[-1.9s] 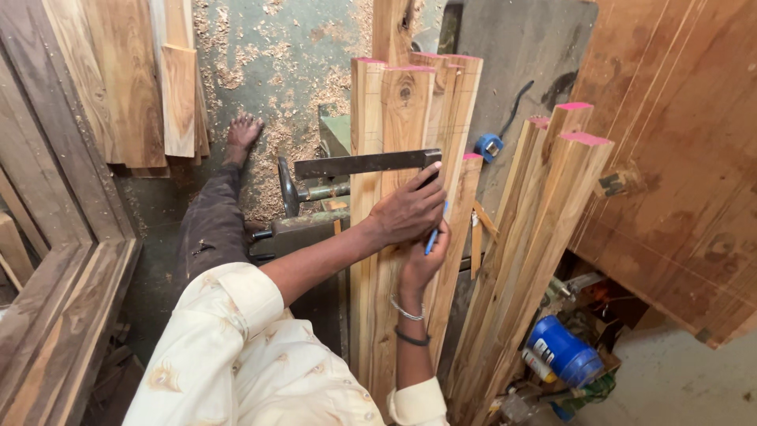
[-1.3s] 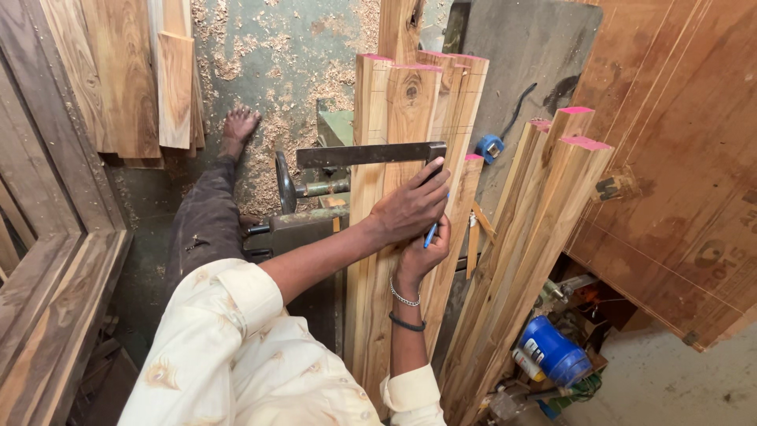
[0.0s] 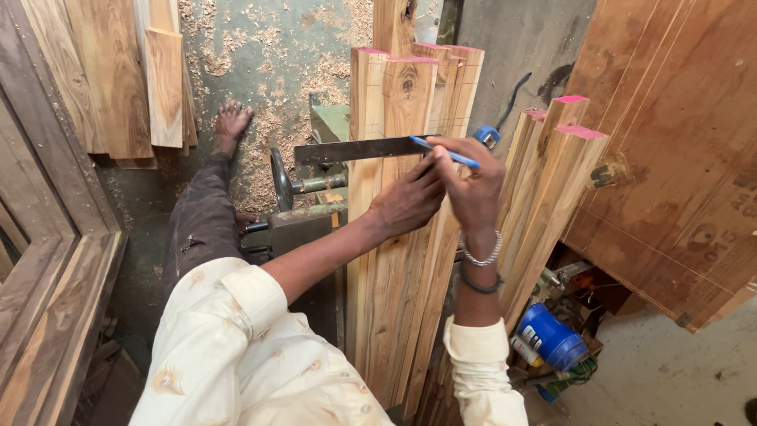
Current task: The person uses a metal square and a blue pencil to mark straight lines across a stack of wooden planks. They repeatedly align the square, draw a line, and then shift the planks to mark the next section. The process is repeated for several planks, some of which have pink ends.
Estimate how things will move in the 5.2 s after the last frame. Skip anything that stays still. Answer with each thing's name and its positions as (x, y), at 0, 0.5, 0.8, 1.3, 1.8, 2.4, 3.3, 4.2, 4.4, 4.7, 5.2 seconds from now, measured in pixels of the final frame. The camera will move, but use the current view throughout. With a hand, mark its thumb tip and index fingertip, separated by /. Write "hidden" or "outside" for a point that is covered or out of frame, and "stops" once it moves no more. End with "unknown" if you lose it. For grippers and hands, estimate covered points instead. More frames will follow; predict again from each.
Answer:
metal try square: (378, 148) (377, 147) (380, 151) (383, 149) (384, 126) (386, 116) (376, 114) (385, 114) (373, 118) (387, 112) (384, 111)
blue pencil: (445, 153) (444, 146) (444, 154) (450, 214) (435, 210) (437, 205) (432, 109) (486, 103) (427, 106) (496, 113) (443, 194)
left hand: (434, 202)/(442, 179) (432, 202)/(435, 184) (437, 205)/(444, 189) (438, 200)/(436, 182) (442, 184)/(439, 171) (442, 175)/(444, 154) (439, 176)/(455, 150) (439, 171)/(442, 151) (440, 176)/(453, 153) (443, 167)/(449, 142) (455, 167)/(446, 150)
right hand: (441, 148)/(438, 138) (437, 144)/(435, 133) (436, 149)/(431, 138) (436, 208)/(443, 197) (425, 196)/(433, 183) (427, 190)/(431, 178) (435, 104)/(424, 96) (481, 93)/(471, 89) (430, 95)/(419, 91) (484, 105)/(483, 95) (430, 188)/(437, 180)

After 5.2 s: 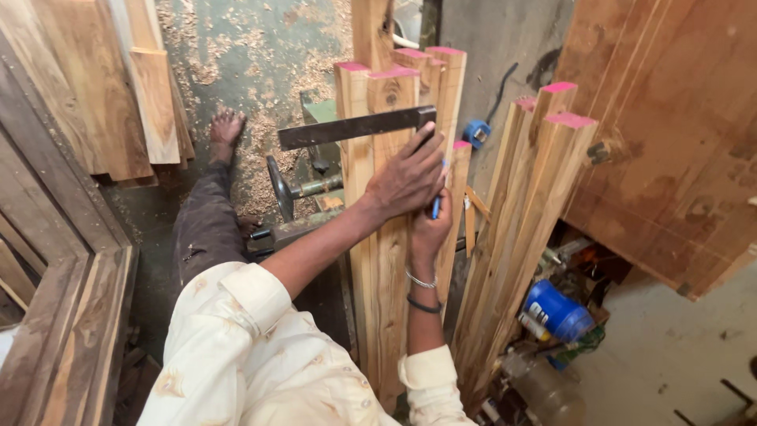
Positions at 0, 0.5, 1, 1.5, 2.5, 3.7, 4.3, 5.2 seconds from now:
metal try square: (374, 124) (376, 128) (374, 112) (376, 109) (373, 108) (376, 109) (379, 110) (559, 208)
blue pencil: (438, 199) (455, 180) (452, 170) (451, 166) (442, 134) (443, 120) (473, 114) (570, 241)
left hand: (447, 176)/(437, 159) (447, 184)/(435, 168) (444, 169)/(438, 149) (444, 167)/(437, 151) (435, 167)/(447, 144) (439, 171)/(447, 144) (436, 167)/(441, 146) (442, 195)/(463, 189)
right hand: (425, 194)/(431, 184) (440, 186)/(438, 173) (438, 172)/(433, 163) (436, 169)/(427, 166) (465, 138)/(443, 118) (442, 114)/(437, 103) (471, 107)/(468, 92) (549, 264)/(547, 252)

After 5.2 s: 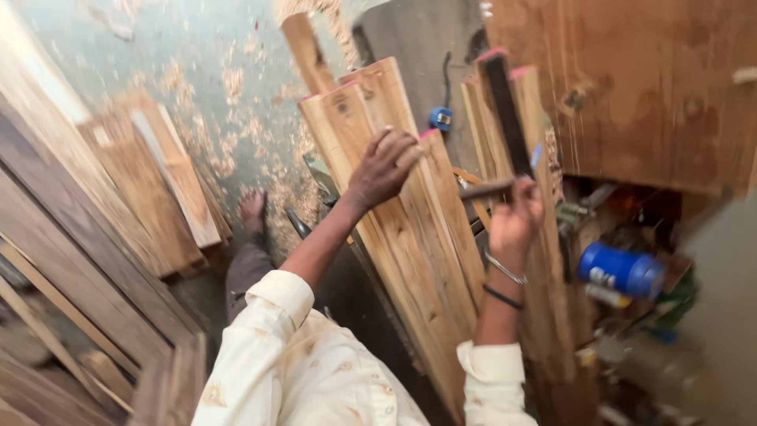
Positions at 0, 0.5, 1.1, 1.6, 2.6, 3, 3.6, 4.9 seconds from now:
metal try square: (512, 136) (509, 357) (437, 420) outside outside outside outside outside
blue pencil: (535, 160) (497, 358) outside outside outside outside stops
left hand: (408, 163)/(421, 150) (424, 275)/(440, 261) (404, 307)/(431, 284) (422, 307)/(453, 294) outside outside outside outside
right hand: (525, 186)/(523, 178) (505, 385)/(498, 372) outside outside outside outside outside outside

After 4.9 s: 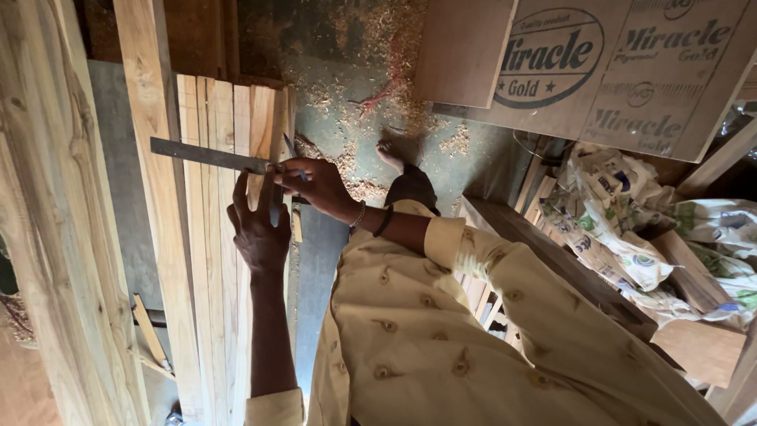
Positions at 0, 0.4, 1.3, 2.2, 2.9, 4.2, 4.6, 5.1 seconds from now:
metal try square: (225, 160) (225, 161) (222, 156) (216, 159) (211, 156) (215, 125) (210, 120) (211, 120)
blue pencil: (292, 150) (309, 172) (311, 119) (281, 159) (245, 144) (293, 129) stops
left hand: (282, 207)/(271, 169) (279, 210)/(268, 167) (276, 204)/(268, 164) (274, 209)/(262, 168) (273, 208)/(264, 167) (271, 175)/(262, 130) (269, 171)/(256, 125) (270, 173)/(255, 125)
right hand: (280, 180)/(277, 171) (285, 181)/(283, 155) (312, 118)/(301, 116) (280, 168)/(277, 158) (240, 157)/(243, 151) (273, 137)/(276, 138) stops

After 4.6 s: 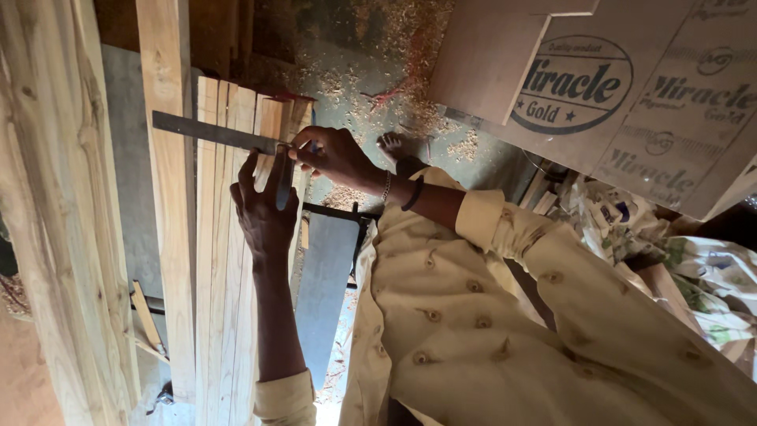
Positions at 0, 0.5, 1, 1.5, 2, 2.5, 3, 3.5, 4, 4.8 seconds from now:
metal try square: (234, 138) (234, 138) (231, 137) (227, 138) (225, 138) (227, 140) (233, 230) (209, 397) outside outside
blue pencil: (311, 146) (312, 148) (284, 119) (292, 129) (299, 139) (305, 148) (277, 222) (275, 327) (225, 421) (229, 333)
left hand: (287, 192)/(281, 149) (288, 193)/(280, 149) (284, 192)/(277, 149) (280, 193)/(277, 151) (280, 195)/(277, 151) (282, 195)/(278, 155) (289, 255)/(250, 251) (260, 409)/(250, 403) outside outside
right hand: (292, 154)/(295, 153) (291, 156)/(295, 154) (301, 133)/(285, 123) (270, 144)/(278, 156) (271, 140)/(286, 157) (286, 158)/(294, 151) (283, 265)/(280, 254) (289, 328)/(281, 330) outside/(200, 409) (257, 335)/(231, 337)

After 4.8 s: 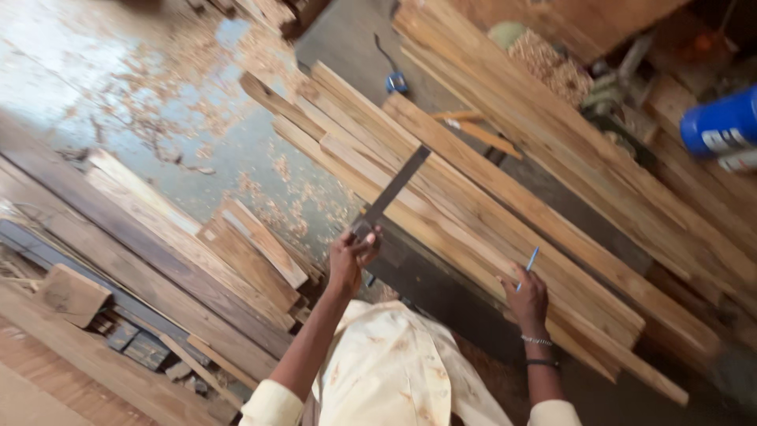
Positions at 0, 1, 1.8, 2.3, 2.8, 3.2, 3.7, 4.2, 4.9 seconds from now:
metal try square: (388, 195) (402, 162) (402, 151) (404, 150) (402, 150) (404, 152) (407, 143) (414, 138) (408, 152)
blue pencil: (528, 267) (449, 200) (445, 197) (450, 196) (449, 195) (439, 156) (395, 155) (394, 152) (450, 196)
knotted wooden plank with pink end: (485, 257) (474, 250) (456, 233) stops
left hand: (370, 237)/(369, 224) (395, 194)/(385, 194) (406, 217)/(413, 193) (419, 206)/(425, 187) (419, 208)/(425, 192) stops
right hand: (499, 275)/(513, 257) (412, 223)/(423, 208) (409, 213)/(424, 202) (409, 212)/(428, 203) (411, 210)/(427, 195) (445, 146)/(429, 140) (391, 143)/(390, 155) (390, 143)/(391, 151) (418, 209)/(429, 190)

